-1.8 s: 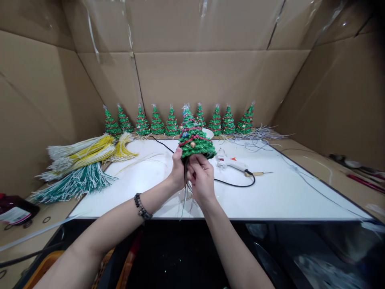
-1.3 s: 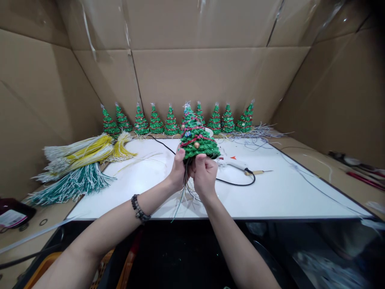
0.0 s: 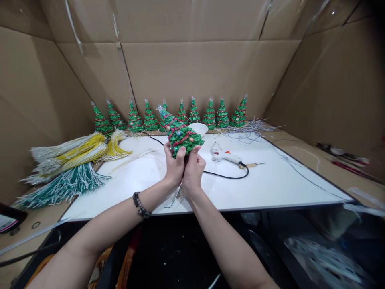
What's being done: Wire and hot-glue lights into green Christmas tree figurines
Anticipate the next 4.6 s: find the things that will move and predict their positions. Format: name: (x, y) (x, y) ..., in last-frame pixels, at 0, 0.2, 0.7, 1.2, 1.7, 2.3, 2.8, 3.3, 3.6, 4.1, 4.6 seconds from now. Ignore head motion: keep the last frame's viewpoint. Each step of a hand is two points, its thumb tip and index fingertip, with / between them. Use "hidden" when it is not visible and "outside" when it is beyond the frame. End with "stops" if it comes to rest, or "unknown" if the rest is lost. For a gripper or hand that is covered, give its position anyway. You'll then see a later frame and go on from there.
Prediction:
green Christmas tree figurine: (179, 134) (177, 134) (181, 133) (185, 131) (186, 133) (193, 133) (194, 140) (194, 142) stops
left hand: (185, 145)/(176, 143) (187, 145)/(174, 144) (178, 138)/(179, 141) (178, 138)/(183, 139) (179, 143)/(184, 144) (183, 138)/(193, 142) (191, 142)/(193, 143) (191, 141)/(195, 143) (194, 144)/(196, 141) (196, 145)/(194, 146) (196, 143)/(193, 144)
right hand: (196, 144)/(182, 158) (197, 144)/(181, 154) (190, 144)/(188, 157) (184, 145)/(183, 150) (187, 148)/(183, 153) (198, 145)/(192, 158) (196, 154)/(199, 173) (194, 158)/(202, 178) stops

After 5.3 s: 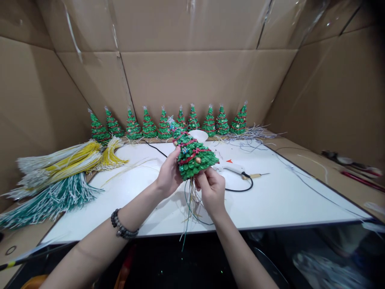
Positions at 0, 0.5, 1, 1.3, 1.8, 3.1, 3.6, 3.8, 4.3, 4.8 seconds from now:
green Christmas tree figurine: (190, 153) (190, 153) (188, 154) (183, 151) (191, 142) (152, 128) (164, 134) (168, 136) stops
yellow and white light wire: hidden hidden hidden hidden hidden hidden hidden hidden (191, 117) (225, 169)
left hand: (184, 145)/(196, 148) (193, 163)/(189, 149) (196, 159)/(189, 151) (195, 159)/(182, 148) (189, 168)/(179, 133) (157, 148)/(148, 130) unknown

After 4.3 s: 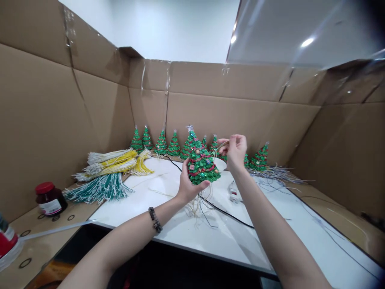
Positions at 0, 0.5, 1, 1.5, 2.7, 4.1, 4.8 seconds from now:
green Christmas tree figurine: (199, 161) (199, 160) (201, 162) (201, 163) (204, 164) (209, 167) (209, 166)
yellow and white light wire: (219, 148) (246, 196) (273, 186) (278, 178) (241, 212) (245, 243) (251, 238)
left hand: (209, 181)/(190, 158) (210, 182)/(191, 158) (211, 183)/(192, 159) (212, 184)/(193, 159) (216, 188)/(195, 159) (219, 192)/(200, 160) (220, 194)/(200, 161)
right hand: (233, 133)/(230, 139) (262, 182)/(263, 182) (319, 181)/(308, 171) (298, 173)/(280, 169) (257, 202)/(249, 208) (218, 205)/(208, 195) (225, 205)/(210, 199)

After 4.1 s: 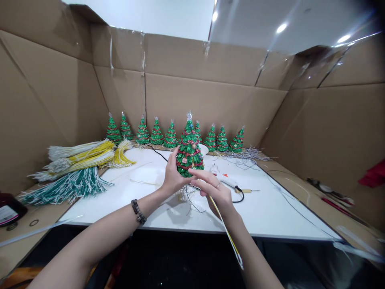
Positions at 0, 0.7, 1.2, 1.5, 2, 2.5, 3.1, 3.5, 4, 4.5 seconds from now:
green Christmas tree figurine: (189, 153) (190, 152) (190, 152) (193, 154) (187, 151) (186, 150) (192, 156) (191, 155) (182, 146) (188, 152)
yellow and white light wire: (220, 217) (225, 212) (245, 162) (218, 164) (196, 182) (183, 183) (185, 162) (186, 149) (192, 172) (184, 189)
left hand: (200, 175)/(180, 147) (201, 177)/(181, 147) (201, 176)/(181, 147) (202, 179)/(184, 148) (196, 170)/(180, 148) (191, 166)/(180, 152) (198, 176)/(185, 154) (197, 177)/(182, 152) (185, 169)/(174, 145) (197, 183)/(177, 147)
right hand: (197, 187)/(188, 179) (204, 187)/(189, 183) (213, 160)/(200, 164) (200, 157)/(194, 161) (200, 175)/(197, 177) (189, 171)/(188, 172) unknown

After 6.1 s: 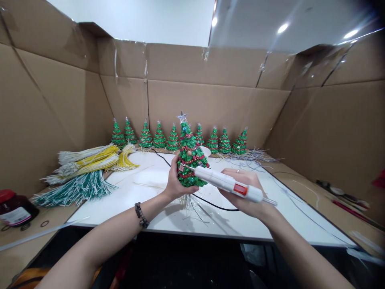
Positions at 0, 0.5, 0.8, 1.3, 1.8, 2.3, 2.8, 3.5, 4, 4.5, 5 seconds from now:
white hot glue gun: (229, 184) (227, 182) (228, 183) (227, 183) (229, 184) (228, 182) (229, 184) (240, 160) (226, 178) (228, 185) (228, 185)
yellow and white light wire: (187, 196) (188, 196) (188, 197) (188, 197) (188, 197) (189, 197) (189, 198) (189, 195) (189, 190) (192, 179) (192, 181)
left hand: (198, 190)/(180, 152) (199, 191)/(181, 152) (199, 190)/(182, 153) (199, 192)/(182, 153) (199, 191)/(181, 152) (199, 192)/(182, 153) (199, 192)/(182, 152) (198, 186)/(181, 153) (196, 178)/(179, 152) unknown
right hand: (220, 185)/(229, 195) (220, 184)/(229, 194) (220, 184)/(232, 193) (220, 184)/(233, 193) (222, 185)/(233, 194) (221, 184)/(232, 193) (222, 186)/(233, 194) (227, 164)/(228, 167) (224, 182)/(222, 173) (194, 171)/(193, 169) (192, 170)/(195, 174)

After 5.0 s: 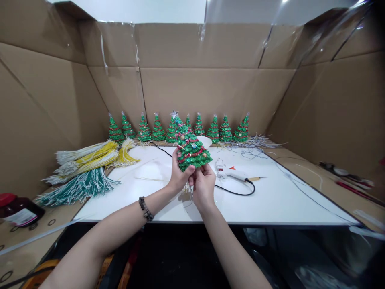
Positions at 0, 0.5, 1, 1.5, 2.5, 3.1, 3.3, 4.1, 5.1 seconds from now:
green Christmas tree figurine: (189, 147) (190, 148) (192, 148) (192, 147) (201, 153) stops
yellow and white light wire: (193, 173) (196, 175) (197, 177) (201, 177) (199, 186) (197, 187) (197, 188) (197, 190) (198, 191)
left hand: (193, 165)/(182, 148) (195, 168)/(181, 146) (197, 171)/(182, 146) (200, 172)/(183, 146) (198, 179)/(194, 151) (201, 180)/(192, 152) (201, 180)/(190, 152) (202, 181)/(190, 150) (207, 183)/(191, 150)
right hand: (192, 161)/(196, 165) (193, 167)/(190, 169) (193, 176)/(188, 168) (199, 179)/(194, 180) (199, 177)/(194, 185) (202, 177)/(203, 193) (203, 177)/(202, 193) (197, 179)/(196, 189) (198, 180)/(198, 193)

